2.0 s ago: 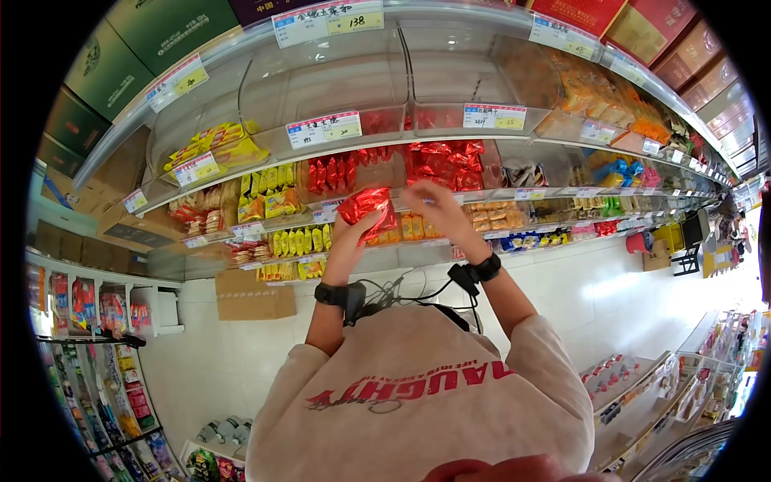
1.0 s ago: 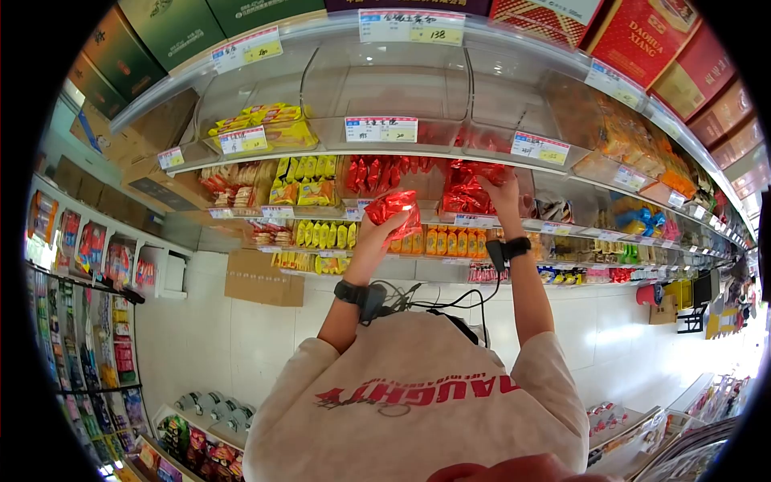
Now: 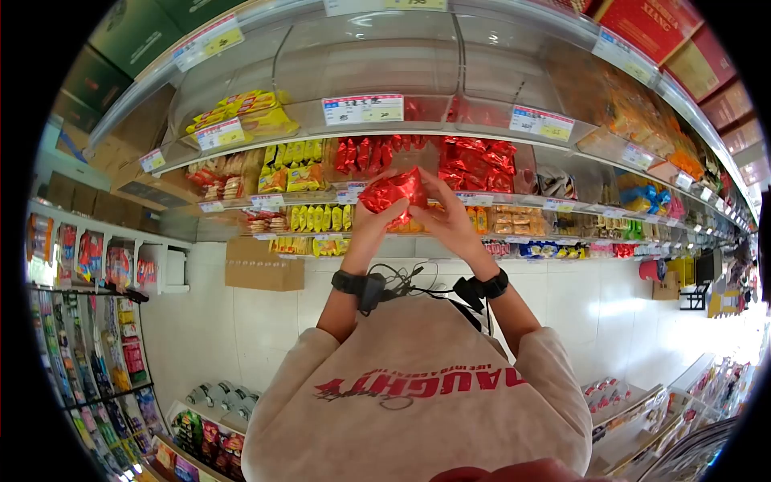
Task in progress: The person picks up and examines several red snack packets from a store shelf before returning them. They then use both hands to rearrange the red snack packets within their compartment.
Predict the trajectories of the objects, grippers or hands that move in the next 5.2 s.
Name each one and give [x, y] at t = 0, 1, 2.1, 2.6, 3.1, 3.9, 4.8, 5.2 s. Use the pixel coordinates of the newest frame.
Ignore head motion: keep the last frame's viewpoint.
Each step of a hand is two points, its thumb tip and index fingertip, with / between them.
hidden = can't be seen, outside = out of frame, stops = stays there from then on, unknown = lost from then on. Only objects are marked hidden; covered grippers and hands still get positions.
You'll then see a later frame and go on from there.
bunch of red snack packets: [394, 195] [411, 206] [425, 174] [391, 152] [395, 148] [398, 152] hidden hidden
left hand: [405, 203]/[394, 173] [406, 202]/[408, 176] [389, 162]/[393, 153] [380, 166]/[381, 159] [375, 166]/[379, 153] [383, 175]/[386, 159] [407, 173]/[412, 164] [408, 169]/[414, 166]
right hand: [414, 209]/[419, 172] [434, 204]/[424, 187] [422, 190]/[443, 149] [381, 160]/[417, 129] [385, 162]/[419, 145] [403, 162]/[416, 150] [422, 180]/[412, 161] [499, 157]/[494, 150]

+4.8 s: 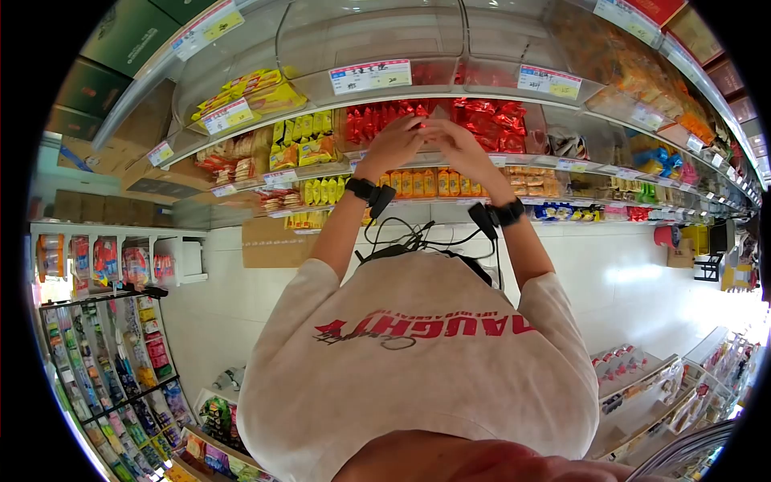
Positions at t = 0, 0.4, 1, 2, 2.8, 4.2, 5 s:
red foil snack packet: hidden hidden hidden hidden [491, 124] [446, 117] hidden
right hand: [434, 143]/[422, 125] [509, 118]/[503, 111] [460, 143]/[468, 130] [516, 121]/[526, 123] [481, 128]/[491, 129] [438, 128]/[457, 103] [423, 109]/[416, 95]

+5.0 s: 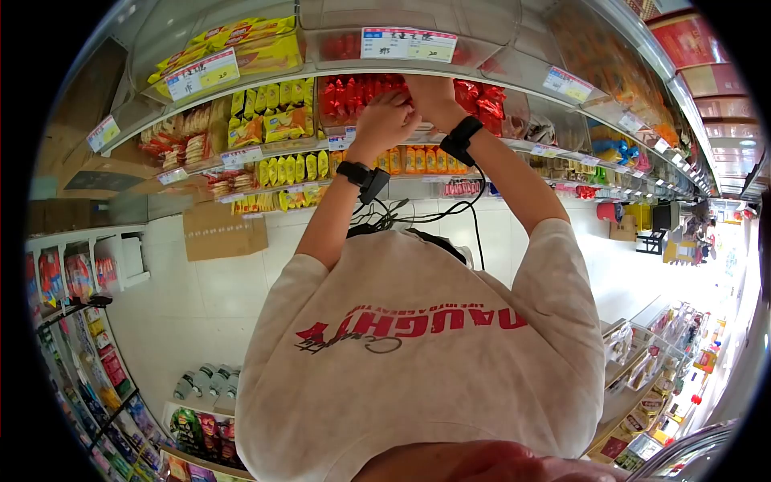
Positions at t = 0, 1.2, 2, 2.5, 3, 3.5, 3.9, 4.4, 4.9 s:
left hand: [416, 115]/[409, 110] [411, 110]/[410, 103] [403, 113]/[416, 89] [417, 110]/[434, 90] [411, 103]/[435, 89] [412, 110]/[429, 91] [410, 116]/[430, 93] [407, 115]/[428, 86] [427, 104]/[428, 90]
right hand: [416, 85]/[410, 70] [420, 119]/[420, 109] [410, 130]/[416, 116] [407, 134]/[419, 107] [416, 127]/[427, 114] [412, 128]/[425, 111] [420, 129]/[426, 116] [420, 119]/[414, 111] [444, 130]/[441, 128]

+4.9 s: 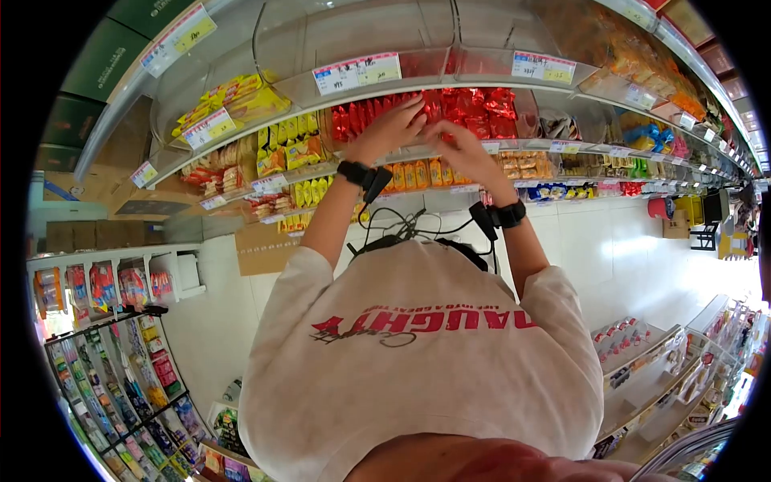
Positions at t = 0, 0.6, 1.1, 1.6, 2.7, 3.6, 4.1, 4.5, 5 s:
left hand: [421, 117]/[422, 103] [420, 124]/[419, 83] [417, 125]/[409, 76] [417, 121]/[412, 75] [378, 132]/[369, 140] [378, 132]/[371, 143] [377, 132]/[371, 145] [381, 133]/[375, 141] [384, 134]/[370, 146]
right hand: [432, 142]/[431, 139] [483, 140]/[476, 139] [504, 156]/[498, 156] [517, 164]/[510, 164] [385, 128]/[391, 124] [363, 104]/[368, 86] [369, 105]/[381, 92] [375, 120]/[378, 109] [509, 149]/[502, 145]

